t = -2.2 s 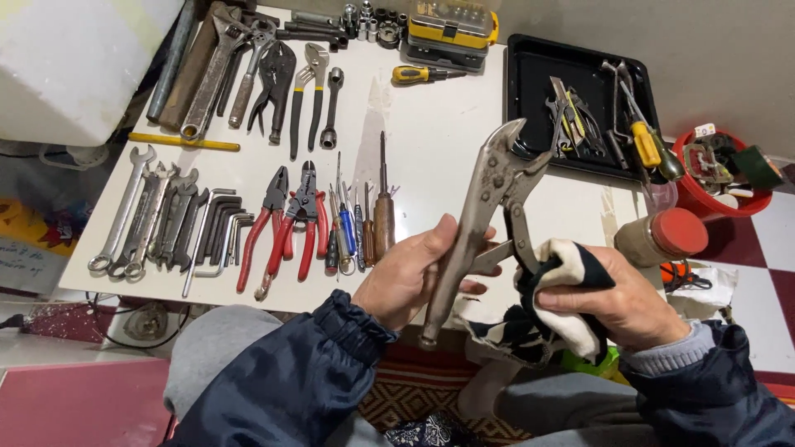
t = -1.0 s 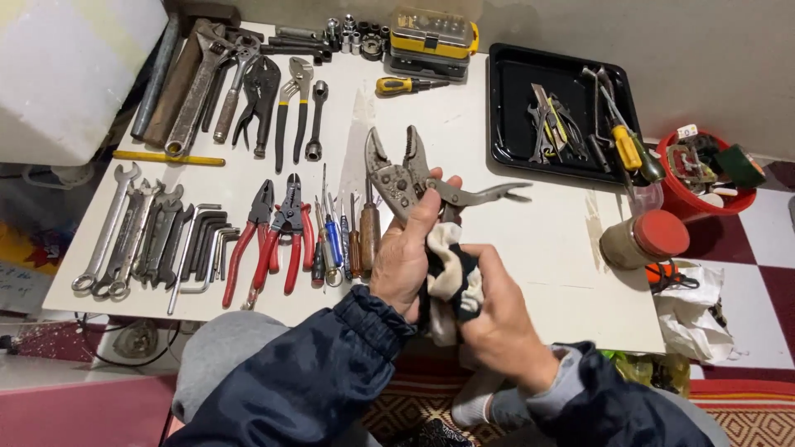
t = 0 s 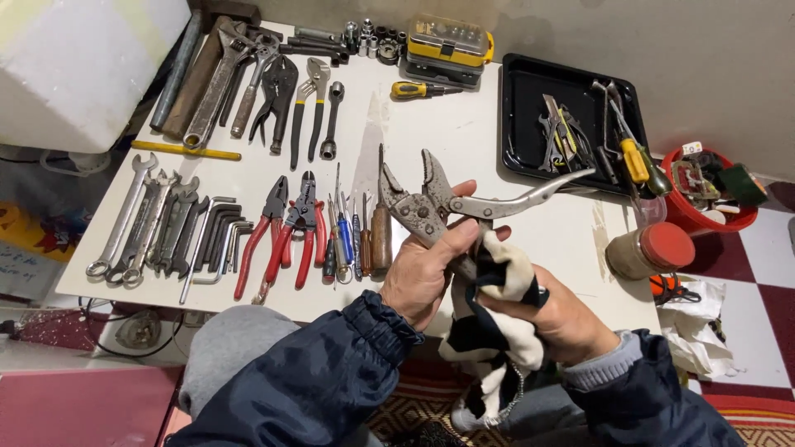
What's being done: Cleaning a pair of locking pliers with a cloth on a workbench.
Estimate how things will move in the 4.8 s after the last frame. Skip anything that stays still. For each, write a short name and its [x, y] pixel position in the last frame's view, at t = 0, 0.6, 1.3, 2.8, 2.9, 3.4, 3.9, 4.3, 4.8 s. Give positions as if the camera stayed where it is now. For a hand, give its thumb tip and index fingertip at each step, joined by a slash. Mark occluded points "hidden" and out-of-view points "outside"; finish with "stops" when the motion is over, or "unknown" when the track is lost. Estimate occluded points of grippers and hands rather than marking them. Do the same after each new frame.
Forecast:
silver locking pliers: [453, 231] [449, 227] [489, 225] [521, 252] [518, 252] [520, 274] [513, 281] [521, 277] [517, 285]
black and white cloth: [494, 310] [483, 305] [528, 318] [553, 241] [569, 233] [549, 230] [532, 230] [572, 222] [539, 235]
left hand: [473, 230]/[473, 182] [464, 225]/[467, 181] [487, 251]/[484, 187] [496, 254]/[496, 238] [496, 249]/[496, 234] [504, 271]/[508, 254] [502, 275]/[506, 262] [501, 284]/[505, 264] [503, 288]/[508, 275]
right hand: [487, 303]/[483, 301] [474, 303]/[469, 297] [529, 312]/[518, 262] [547, 244]/[555, 201] [573, 220]/[563, 217] [538, 234]/[548, 212] [526, 257]/[541, 198] [591, 196]/[580, 202] [515, 251]/[535, 205]

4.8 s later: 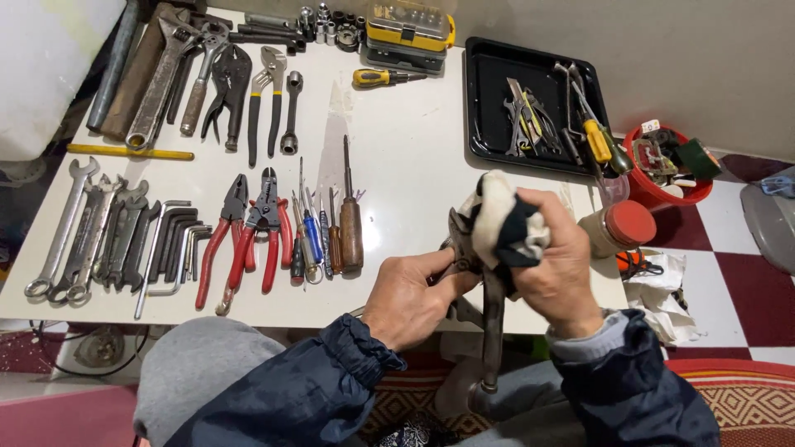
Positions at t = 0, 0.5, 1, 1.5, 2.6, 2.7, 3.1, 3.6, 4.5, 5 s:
silver locking pliers: [484, 273] [484, 274] [488, 277] [464, 247] [476, 254] [473, 244] [457, 232] [450, 224] stops
black and white cloth: [503, 221] [507, 211] [540, 197] [491, 267] [500, 230] [507, 239] [489, 278] [490, 259] [463, 273] [478, 239]
left hand: [470, 277]/[475, 263] [469, 275]/[470, 262] [472, 285]/[475, 262] [449, 250]/[447, 228] [456, 257]/[456, 231] [452, 247]/[449, 221] [438, 233]/[429, 207] [432, 222]/[422, 196] [420, 220]/[412, 198] [433, 229]/[423, 206]
right hand: [481, 239]/[498, 190] [508, 217]/[516, 169] [549, 181]/[552, 166] [481, 275]/[482, 249] [479, 238]/[506, 186] [468, 254]/[493, 207] [482, 296]/[481, 249] [464, 279]/[472, 233] [454, 291]/[471, 229] [454, 247]/[458, 215]

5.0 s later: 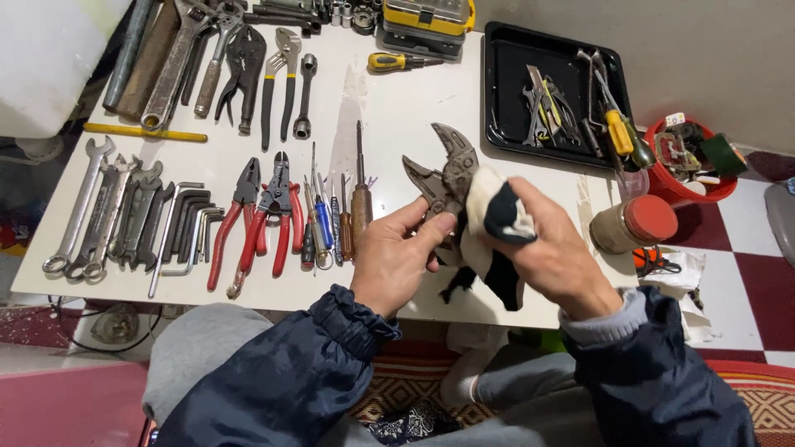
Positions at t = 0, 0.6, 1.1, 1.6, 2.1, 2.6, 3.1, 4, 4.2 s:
silver locking pliers: [462, 211] [431, 185] [445, 206] [457, 217] [434, 189] [456, 217] [435, 182] [436, 163] [417, 164]
black and white cloth: [494, 230] [460, 235] [475, 232] [485, 184] [471, 250] [485, 180] [480, 255] [468, 222] [448, 230]
left hand: [449, 219]/[439, 197] [412, 197]/[408, 169] [423, 209]/[425, 186] [436, 221]/[434, 196] [407, 189]/[405, 167] [436, 222]/[434, 198] [400, 182]/[400, 163] [468, 176]/[414, 145] [440, 175]/[443, 185]
right hand: [470, 238]/[475, 205] [431, 240]/[446, 207] [439, 237]/[459, 210] [441, 189]/[462, 166] [441, 259]/[456, 236] [441, 185]/[462, 163] [460, 249]/[466, 224] [445, 237]/[455, 191] [445, 231]/[460, 188]

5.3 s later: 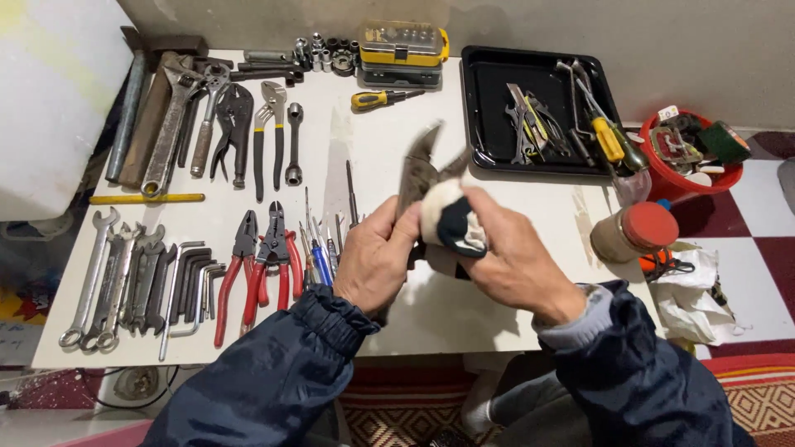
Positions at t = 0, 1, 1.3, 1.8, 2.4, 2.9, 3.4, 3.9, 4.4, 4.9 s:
silver locking pliers: [416, 209] [443, 198] [445, 195] [441, 192] [440, 187] [398, 171] [380, 161] [371, 164] [396, 174] [411, 174]
black and white cloth: [450, 221] [496, 281] [491, 256] [490, 272] [489, 252] [522, 247] [540, 232] [475, 269] [465, 196] [437, 198]
left hand: [417, 210]/[431, 217] [393, 209]/[400, 246] [402, 214]/[407, 251] [391, 208]/[399, 248] [395, 210]/[405, 249] [353, 192]/[383, 215] [332, 186]/[367, 205] [327, 182]/[363, 215] [365, 193]/[389, 234] [385, 199]/[410, 234]
right hand: [435, 243]/[444, 186] [478, 280]/[489, 284] [471, 245]/[476, 244] [468, 264]/[478, 268] [466, 239]/[482, 246] [523, 239]/[523, 203] [545, 209]/[551, 189] [483, 303]/[470, 262] [438, 222]/[459, 188] [429, 214]/[435, 183]

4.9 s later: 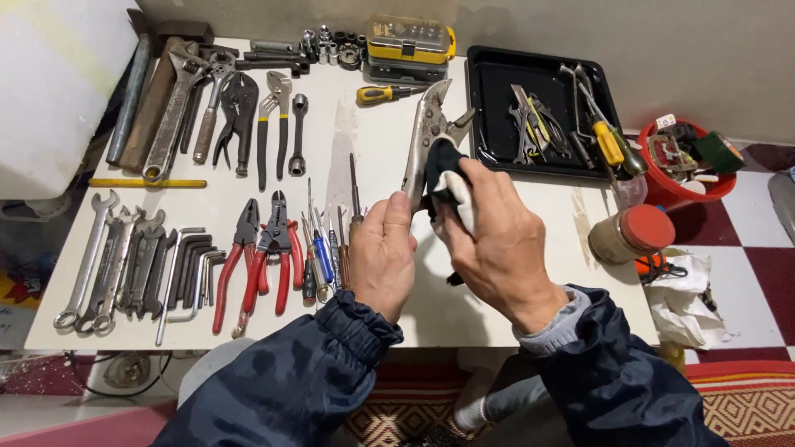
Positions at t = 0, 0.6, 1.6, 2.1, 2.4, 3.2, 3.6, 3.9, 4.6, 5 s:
silver locking pliers: [422, 168] [426, 177] [421, 176] [441, 191] [440, 194] [447, 206] [448, 203] [447, 213] [453, 223] [461, 225]
black and white cloth: [447, 192] [440, 233] [437, 215] [485, 201] [477, 210] [490, 197] [530, 195] [506, 191] [495, 201] [520, 197]
left hand: [396, 191]/[418, 228] [405, 198]/[425, 232] [397, 200]/[419, 230] [416, 214]/[430, 251] [413, 214]/[427, 252] [410, 215]/[429, 249] [410, 213]/[427, 250] [416, 221]/[429, 261] [423, 234]/[435, 264] [428, 237]/[438, 267]
right hand: [439, 208]/[446, 177] [426, 223]/[431, 203] [433, 216]/[442, 207] [475, 185]/[490, 174] [465, 193]/[472, 183] [498, 190]/[487, 168] [531, 184]/[521, 161] [523, 187]/[503, 163] [486, 183]/[491, 182] [514, 167]/[518, 140]

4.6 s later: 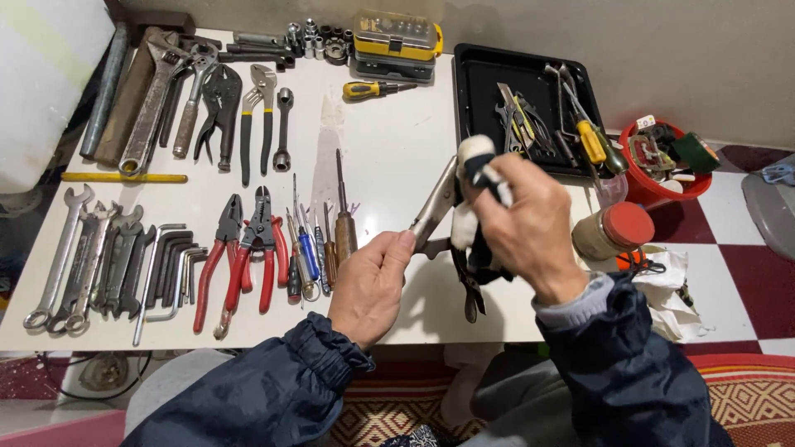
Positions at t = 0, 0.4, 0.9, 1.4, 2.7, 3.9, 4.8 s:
silver locking pliers: [437, 221] [445, 223] [445, 219] [441, 214] [441, 210] [426, 197] [415, 188]
black and white cloth: [478, 199] [503, 195] [492, 185] [483, 184] [517, 175] [491, 246] [471, 244]
left hand: [407, 232]/[420, 262] [412, 235]/[423, 266] [411, 236]/[426, 260] [410, 230]/[425, 255] [403, 229]/[417, 262] [396, 209]/[410, 255] [383, 204]/[396, 253]
right hand: [470, 181]/[474, 180] [497, 165]/[501, 138] [478, 155]/[482, 152] [479, 161]/[480, 155] [508, 149]/[514, 140] [466, 225]/[469, 205] [440, 250]/[456, 208]

